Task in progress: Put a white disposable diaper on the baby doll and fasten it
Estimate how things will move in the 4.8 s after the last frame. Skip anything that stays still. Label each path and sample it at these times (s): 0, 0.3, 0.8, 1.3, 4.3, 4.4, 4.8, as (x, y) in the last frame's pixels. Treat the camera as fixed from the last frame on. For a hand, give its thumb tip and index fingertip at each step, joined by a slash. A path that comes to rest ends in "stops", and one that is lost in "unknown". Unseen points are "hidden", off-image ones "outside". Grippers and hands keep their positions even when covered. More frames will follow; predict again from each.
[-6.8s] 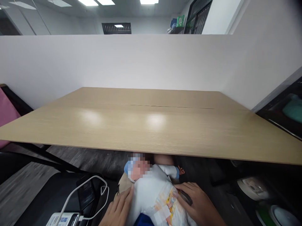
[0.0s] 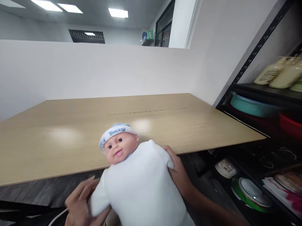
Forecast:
baby doll in white outfit: (149, 204) (153, 172) (143, 145) (138, 120) (137, 109) stops
left hand: (106, 200)/(97, 181) (121, 161)/(112, 140) (119, 142)/(114, 140) (120, 119)/(115, 116) (152, 223)/(149, 181) (152, 201)/(147, 173) (150, 184)/(143, 176)
right hand: (159, 162)/(155, 154) (173, 145)/(170, 142) (164, 137)/(165, 135) (155, 117)/(154, 115) unknown

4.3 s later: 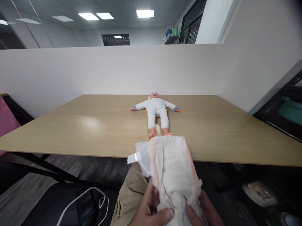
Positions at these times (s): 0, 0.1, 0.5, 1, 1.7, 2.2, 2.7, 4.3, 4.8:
white disposable diaper: (172, 179) (170, 177) (167, 182) (165, 181) (161, 162) (160, 159) (159, 151) (158, 123) (158, 123)
left hand: (167, 216)/(164, 178) (167, 196)/(162, 169) (164, 181)/(157, 171) (163, 179)/(159, 172) (148, 164)/(149, 163) (147, 132)/(163, 128) (163, 128)/(168, 128) (156, 114)/(159, 109) (140, 129)/(152, 124)

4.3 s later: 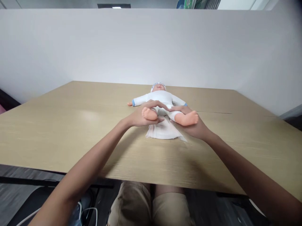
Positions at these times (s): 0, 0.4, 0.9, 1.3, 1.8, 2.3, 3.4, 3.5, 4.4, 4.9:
baby doll in white outfit: (160, 100) (161, 104) stops
white disposable diaper: (164, 129) (164, 129) (164, 129) (163, 128) (164, 114) (158, 110) (158, 115) (160, 116) (158, 118) (159, 115)
left hand: (164, 122)/(169, 113) (139, 136)/(155, 130) (151, 137)/(157, 130) (154, 136)/(156, 128) (155, 106)/(153, 107) (152, 98)/(152, 100) (145, 103)/(147, 99) (155, 101)/(158, 99) (170, 112)/(169, 104) (158, 104)/(158, 98)

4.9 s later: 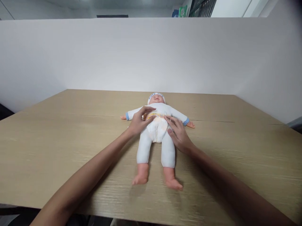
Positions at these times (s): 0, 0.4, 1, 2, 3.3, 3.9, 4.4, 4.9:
left hand: (156, 116)/(155, 110) (136, 125)/(134, 124) (146, 115)/(141, 121) outside outside outside outside (151, 113)/(149, 111)
right hand: (168, 129)/(164, 117) (166, 120)/(163, 117) (149, 119)/(157, 119) (154, 115)/(157, 115) (182, 133)/(186, 126) (184, 132)/(187, 126) (182, 129)/(186, 124) (167, 117)/(168, 113)

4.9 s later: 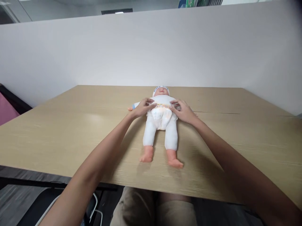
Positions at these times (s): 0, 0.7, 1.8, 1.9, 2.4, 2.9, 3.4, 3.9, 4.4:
baby doll in white outfit: (161, 109) (161, 109) (161, 109) (161, 109) (161, 109) (161, 109) (161, 110) (175, 127) outside
white disposable diaper: (161, 117) (161, 114) (162, 118) (162, 119) (162, 120) (161, 118) (162, 120) (183, 142) hidden
left hand: (155, 103)/(153, 102) (161, 126)/(156, 131) (159, 127)/(155, 123) (159, 128)/(154, 121) (159, 127)/(157, 127) (151, 120)/(150, 119) (147, 108)/(142, 103) (149, 124)/(138, 121) outside
right hand: (170, 107)/(171, 103) (162, 134)/(163, 136) (165, 129)/(169, 127) (165, 128)/(170, 124) (167, 126)/(169, 128) (173, 124)/(172, 125) (176, 107)/(179, 104) (187, 112)/(183, 108) outside

